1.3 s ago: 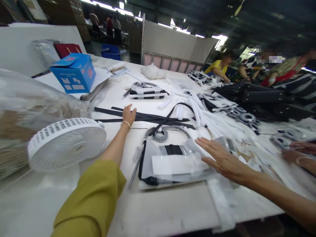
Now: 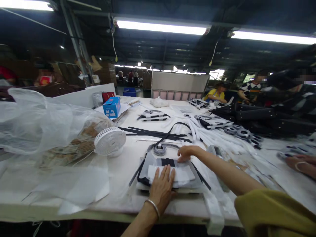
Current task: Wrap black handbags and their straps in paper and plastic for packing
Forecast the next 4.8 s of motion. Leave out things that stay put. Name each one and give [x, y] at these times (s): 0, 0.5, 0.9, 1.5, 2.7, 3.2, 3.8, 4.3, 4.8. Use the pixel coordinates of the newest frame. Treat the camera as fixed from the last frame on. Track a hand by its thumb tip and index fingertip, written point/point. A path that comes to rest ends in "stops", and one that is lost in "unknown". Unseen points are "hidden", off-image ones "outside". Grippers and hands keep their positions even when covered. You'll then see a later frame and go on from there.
left hand: [174, 190]/[175, 170] [174, 183]/[175, 172] [172, 177]/[174, 173] [172, 181]/[175, 172] unknown

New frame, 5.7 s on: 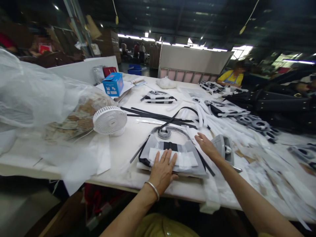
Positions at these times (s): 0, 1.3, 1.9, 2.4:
paper-wrapped handbag with coiled strap: [171, 155] [170, 155] [180, 164] [207, 173]
left hand: [179, 174]/[177, 154] [146, 147]/[146, 150] [154, 164]/[156, 156] [154, 138]/[156, 134]
right hand: [195, 135]/[195, 133] [183, 163]/[178, 169] [188, 167]/[193, 168] [226, 175]/[228, 176]

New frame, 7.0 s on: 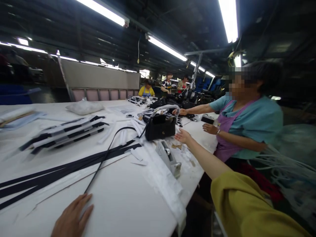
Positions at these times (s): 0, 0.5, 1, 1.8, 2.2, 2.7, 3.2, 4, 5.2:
black handbag with plastic-covered handle: [160, 127] [161, 134] [152, 127] [127, 223] [127, 230] outside outside outside [118, 198]
left hand: [89, 207]/[90, 195] [90, 206]/[90, 196] [91, 204]/[92, 197] outside outside outside outside outside [116, 225]/[92, 220]
right hand: [178, 128]/[178, 129] [175, 123]/[176, 124] [156, 103]/[157, 107] [154, 173]/[153, 169] [155, 163]/[153, 170] [157, 174]/[156, 160] outside outside [183, 156]/[184, 158]

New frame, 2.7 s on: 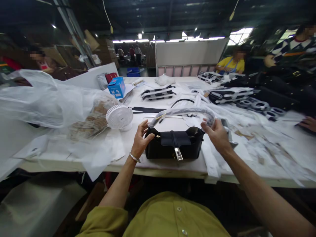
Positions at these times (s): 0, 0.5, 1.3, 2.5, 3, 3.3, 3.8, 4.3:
black handbag with plastic-covered handle: [174, 144] [172, 146] [166, 147] [173, 128] stops
small strip of translucent white paper: hidden hidden hidden hidden hidden [257, 135] [186, 152] [179, 164]
left hand: [154, 133]/[149, 122] [152, 129]/[153, 123] [148, 134]/[147, 130] [171, 131]/[162, 125] [163, 140]/[154, 134] [177, 149]/[175, 147] [187, 144]/[187, 147] [175, 150]/[173, 154]
right hand: [202, 123]/[206, 118] [155, 134]/[156, 132] [177, 131]/[176, 133] [243, 140]/[244, 143] [242, 138]/[241, 140] [253, 133]/[248, 135] [199, 155]/[197, 156] [176, 147]/[177, 150]

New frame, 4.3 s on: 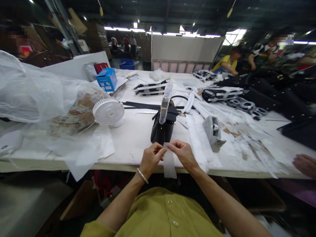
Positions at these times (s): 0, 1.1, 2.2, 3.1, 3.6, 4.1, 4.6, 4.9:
black handbag with plastic-covered handle: [164, 126] [161, 124] [162, 124] [163, 123] [163, 121] stops
small strip of translucent white paper: [169, 162] [138, 167] [145, 170] [156, 146] [157, 146] [156, 143] [158, 134] [157, 133]
left hand: [166, 148]/[163, 152] [143, 153]/[143, 155] [147, 157]/[148, 159] [154, 136]/[152, 141] [156, 132]/[154, 137] [156, 132]/[155, 138] [158, 135]/[160, 136] [160, 142]/[164, 138]
right hand: [167, 145]/[168, 147] [156, 145]/[160, 145] [157, 140]/[161, 140] [164, 141]/[160, 141] [158, 131]/[160, 137] [158, 130]/[159, 136] [158, 129]/[160, 135] [156, 131]/[159, 136]

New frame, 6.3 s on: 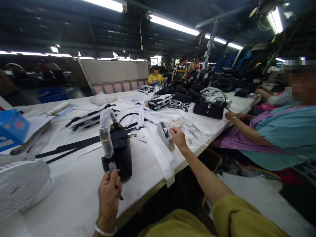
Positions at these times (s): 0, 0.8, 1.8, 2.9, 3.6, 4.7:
black handbag with plastic-covered handle: [118, 154] [115, 158] [109, 157] [107, 160] [109, 160] [114, 160]
small strip of translucent white paper: [114, 172] [114, 174] [114, 178] [111, 180] hidden [115, 186]
piece of clear tape: hidden [175, 151] [116, 171] [111, 175] hidden hidden
left hand: [118, 169]/[118, 173] [116, 172]/[118, 175] [109, 175]/[119, 177] [111, 175]/[119, 179] [114, 178]/[118, 181] [119, 203]/[124, 207]
right hand: [168, 130]/[168, 133] [174, 148]/[176, 151] [114, 171]/[123, 168] [113, 174]/[114, 178] [110, 174]/[108, 180] [118, 171]/[124, 174]

